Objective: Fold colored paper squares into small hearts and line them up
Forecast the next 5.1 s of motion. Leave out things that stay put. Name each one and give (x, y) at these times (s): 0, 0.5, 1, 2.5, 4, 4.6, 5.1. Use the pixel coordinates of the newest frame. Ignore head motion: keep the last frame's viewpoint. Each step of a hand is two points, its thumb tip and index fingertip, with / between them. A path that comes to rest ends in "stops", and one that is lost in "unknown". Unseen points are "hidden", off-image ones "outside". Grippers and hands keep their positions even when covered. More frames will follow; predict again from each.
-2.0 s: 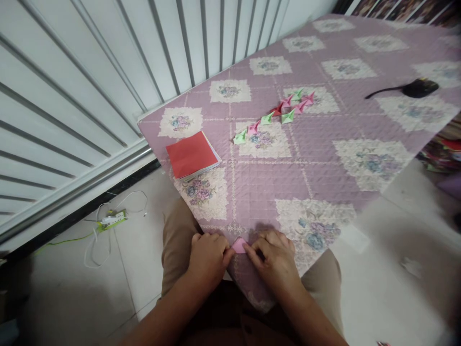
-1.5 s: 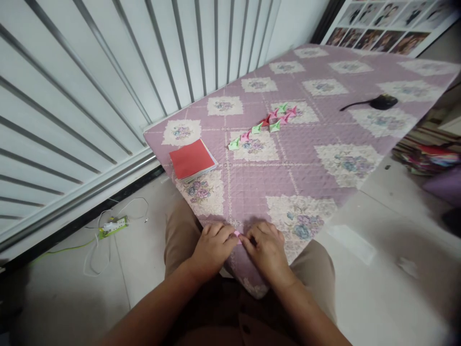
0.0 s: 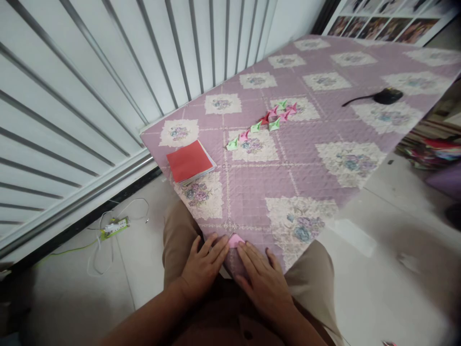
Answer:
pink folded paper: (236, 241) (232, 246) (230, 243) (235, 254) (239, 263) (239, 268) (237, 262)
left hand: (220, 262)/(229, 248) (227, 253)/(230, 246) (228, 247)/(230, 242) (231, 252)/(246, 237) (238, 267)/(234, 267) (238, 266)/(236, 251) (239, 266)/(241, 275)
right hand: (241, 271)/(236, 249) (239, 248)/(232, 240) (238, 246)/(232, 244) (241, 256)/(232, 250) (243, 270)/(246, 267) (242, 262)/(243, 264) (241, 255)/(244, 264)

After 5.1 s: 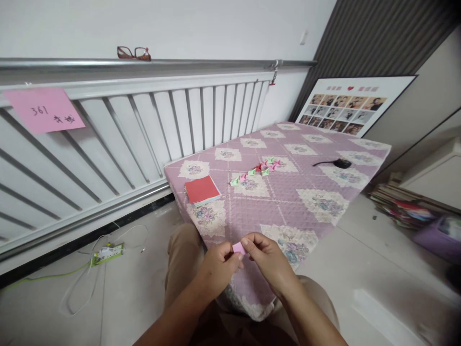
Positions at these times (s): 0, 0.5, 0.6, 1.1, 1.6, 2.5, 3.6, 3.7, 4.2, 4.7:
pink folded paper: (238, 249) (237, 252) (234, 254) (233, 256) (237, 263) (234, 255) stops
left hand: (240, 253)/(241, 262) (237, 255)/(241, 265) (236, 256)/(239, 265) (236, 260)/(237, 268) (234, 259)/(235, 264) (234, 261)/(230, 268) (229, 255)/(231, 256) stops
right hand: (242, 238)/(243, 250) (240, 237)/(241, 254) (236, 240)/(241, 257) (236, 245)/(240, 260) (236, 248)/(242, 263) (239, 251)/(239, 257) (241, 257)/(237, 254) (240, 257)/(236, 254) (240, 255)/(238, 254) (242, 255)/(239, 257)

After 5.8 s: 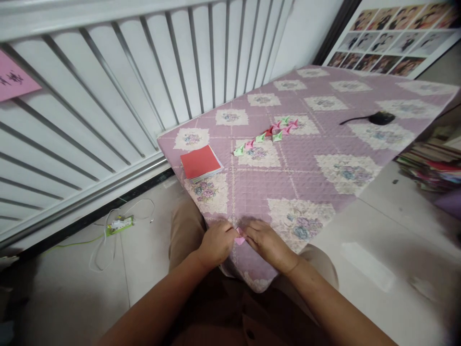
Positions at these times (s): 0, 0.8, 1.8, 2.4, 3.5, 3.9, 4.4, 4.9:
left hand: (234, 235)/(238, 237) (233, 238)/(237, 239) (235, 247)/(239, 238) (234, 252)/(241, 238) (235, 254)/(242, 240) (227, 246)/(240, 237) (237, 239)/(235, 232) (236, 242)/(241, 236)
right hand: (243, 234)/(246, 240) (246, 240)/(240, 238) (246, 242)/(238, 237) (250, 244)/(240, 236) (248, 245)/(242, 238) (242, 233)/(244, 228) (244, 237)/(243, 229) (246, 242)/(246, 241)

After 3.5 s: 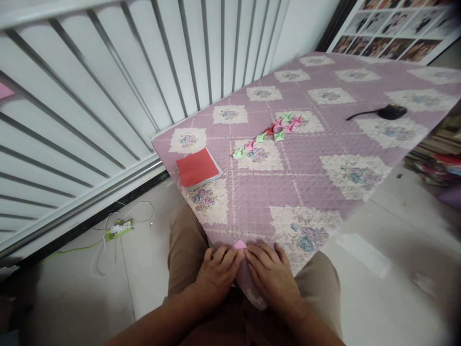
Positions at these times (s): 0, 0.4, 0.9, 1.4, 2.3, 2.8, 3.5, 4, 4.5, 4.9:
pink folded paper: (240, 246) (239, 249) (240, 249) (244, 257) (250, 254) (250, 251) (249, 250) stops
left hand: (236, 269)/(243, 253) (227, 261)/(240, 251) (238, 252)/(236, 244) (237, 256)/(241, 249) (247, 257)/(247, 257) (244, 254)/(245, 258) (243, 250)/(241, 255) (243, 248)/(238, 250) (246, 250)/(237, 246) (246, 250)/(239, 244)
right hand: (249, 260)/(242, 252) (243, 246)/(244, 241) (245, 250)/(244, 242) (247, 257)/(248, 256) (253, 257)/(251, 256) (256, 254)/(257, 255) (255, 248)/(259, 252) (253, 247)/(260, 252) (251, 247)/(259, 246) (252, 247)/(259, 246)

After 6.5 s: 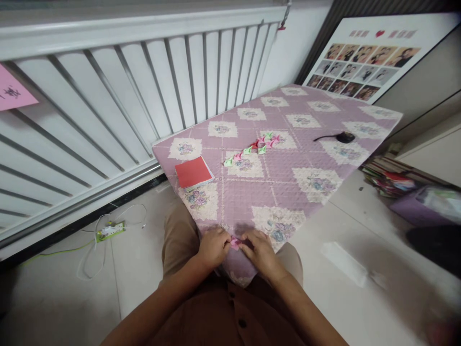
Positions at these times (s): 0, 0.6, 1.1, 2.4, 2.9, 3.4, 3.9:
pink folded paper: (235, 243) (233, 235) (230, 219) (224, 230) (229, 228) (242, 202) (261, 158)
left hand: (229, 243)/(230, 243) (227, 231)/(228, 237) (217, 218)/(218, 222) (221, 232)/(227, 230) (221, 231)/(227, 233) (231, 205)/(234, 206) (255, 162)/(255, 163)
right hand: (241, 244)/(241, 242) (238, 233)/(239, 239) (242, 220)/(242, 223) (232, 228)/(228, 229) (239, 225)/(234, 222) (281, 197)/(284, 192) (280, 199)/(283, 194)

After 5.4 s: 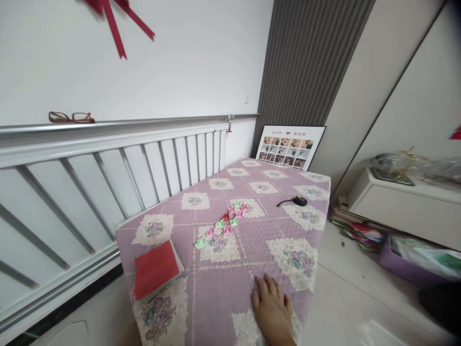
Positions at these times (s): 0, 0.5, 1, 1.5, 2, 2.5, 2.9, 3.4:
red paper square: (156, 268) (156, 268) (156, 268) (156, 268) (153, 262) (151, 259) (194, 337) outside
right hand: (257, 290)/(258, 279) (254, 302)/(256, 285) (249, 327)/(252, 303) (247, 324)/(250, 301) (246, 323)/(250, 301) (246, 324)/(250, 302) (244, 344)/(245, 312) outside

